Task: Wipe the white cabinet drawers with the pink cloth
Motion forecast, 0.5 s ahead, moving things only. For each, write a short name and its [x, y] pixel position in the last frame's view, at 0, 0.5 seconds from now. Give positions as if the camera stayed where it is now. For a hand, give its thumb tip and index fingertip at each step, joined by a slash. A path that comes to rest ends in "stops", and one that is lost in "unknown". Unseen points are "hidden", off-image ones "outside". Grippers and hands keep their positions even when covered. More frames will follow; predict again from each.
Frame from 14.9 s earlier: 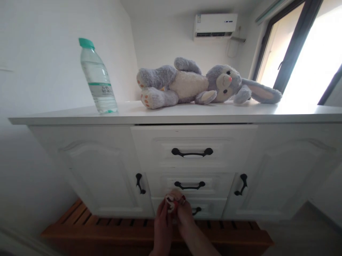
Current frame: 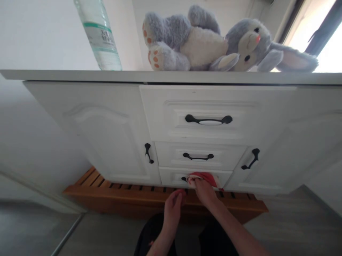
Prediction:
pink cloth with white edging: [204, 179] [191, 203]
right hand: [198, 186]/[194, 184] outside/[172, 243]

